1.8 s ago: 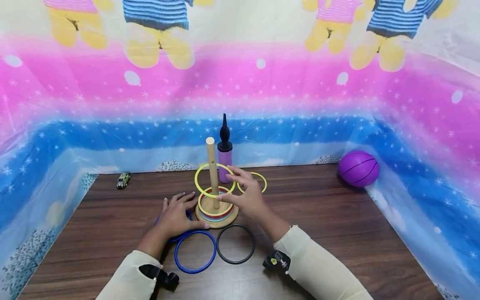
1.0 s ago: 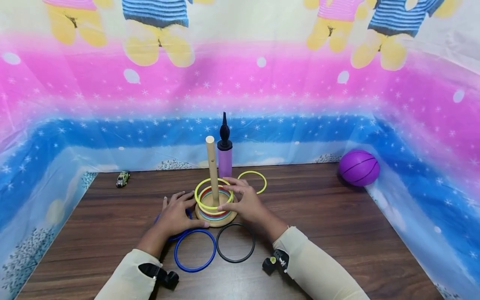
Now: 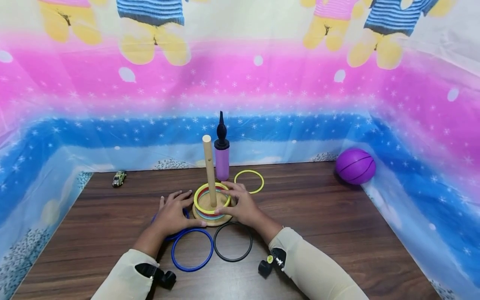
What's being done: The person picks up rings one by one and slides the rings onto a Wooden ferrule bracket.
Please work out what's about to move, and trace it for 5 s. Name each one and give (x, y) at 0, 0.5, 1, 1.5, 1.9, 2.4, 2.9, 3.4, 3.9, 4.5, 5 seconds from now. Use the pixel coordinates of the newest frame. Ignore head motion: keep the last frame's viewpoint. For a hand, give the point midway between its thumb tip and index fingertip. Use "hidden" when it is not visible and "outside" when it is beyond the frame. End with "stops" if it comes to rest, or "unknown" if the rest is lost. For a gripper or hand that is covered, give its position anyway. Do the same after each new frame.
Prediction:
right hand: (214, 198) (214, 199) (214, 199) (217, 194) (229, 185) (235, 182) (243, 181) (242, 183) (244, 182) (246, 180) (247, 174)

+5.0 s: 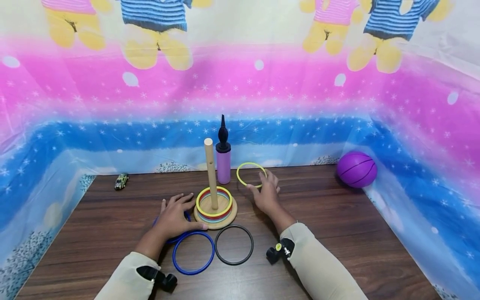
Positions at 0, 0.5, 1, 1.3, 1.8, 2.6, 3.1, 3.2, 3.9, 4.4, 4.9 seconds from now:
yellow plastic ring: (252, 175) (252, 167) (249, 161) (249, 157) (243, 148) (220, 149) (214, 167) (214, 170) (214, 186) (213, 194) (214, 197)
right hand: (249, 177) (249, 171) (248, 165) (247, 162) (243, 154) (224, 154) (219, 171) (219, 173) (217, 186) (216, 193) (216, 196)

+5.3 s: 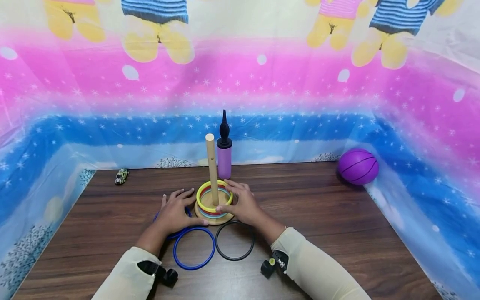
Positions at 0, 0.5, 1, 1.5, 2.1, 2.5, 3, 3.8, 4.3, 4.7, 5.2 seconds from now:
right hand: (217, 193) (217, 194) (216, 194) (221, 195) (231, 205) (233, 214) (234, 227) (234, 232) stops

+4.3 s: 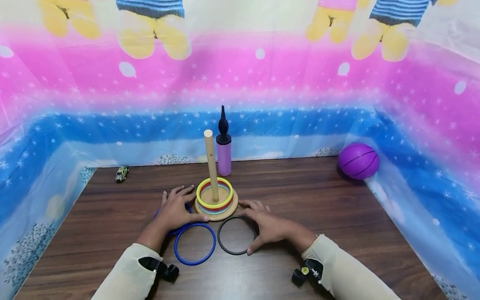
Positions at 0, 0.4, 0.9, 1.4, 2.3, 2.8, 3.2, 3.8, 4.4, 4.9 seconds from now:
black plastic ring: (237, 235) (237, 234) (238, 233) (239, 231) (232, 211) (229, 197) (224, 180) (218, 158) (211, 149) (211, 161)
right hand: (236, 228) (236, 227) (237, 226) (237, 225) (235, 206) (233, 195) (228, 181) (222, 161) (215, 152) (215, 162)

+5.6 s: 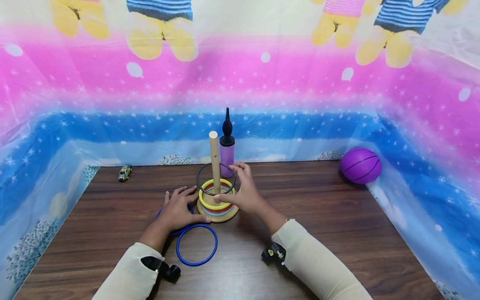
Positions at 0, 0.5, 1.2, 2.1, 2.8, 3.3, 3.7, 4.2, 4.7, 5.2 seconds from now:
black plastic ring: (217, 180) (217, 186) (217, 191) stops
right hand: (219, 178) (219, 183) (219, 189) (220, 189) (224, 192) (225, 198) stops

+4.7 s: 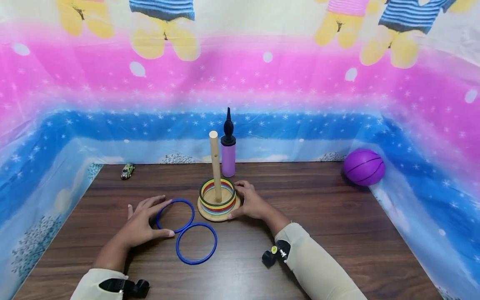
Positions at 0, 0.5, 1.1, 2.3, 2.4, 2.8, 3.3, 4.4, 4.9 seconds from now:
blue plastic ring: (175, 217) (176, 216) (174, 214) (172, 183) (173, 179) (172, 160) (180, 138) (208, 157) (210, 174)
left hand: (174, 212) (173, 214) (172, 211) (168, 184) (169, 180) (168, 163) (176, 142) (203, 161) (205, 176)

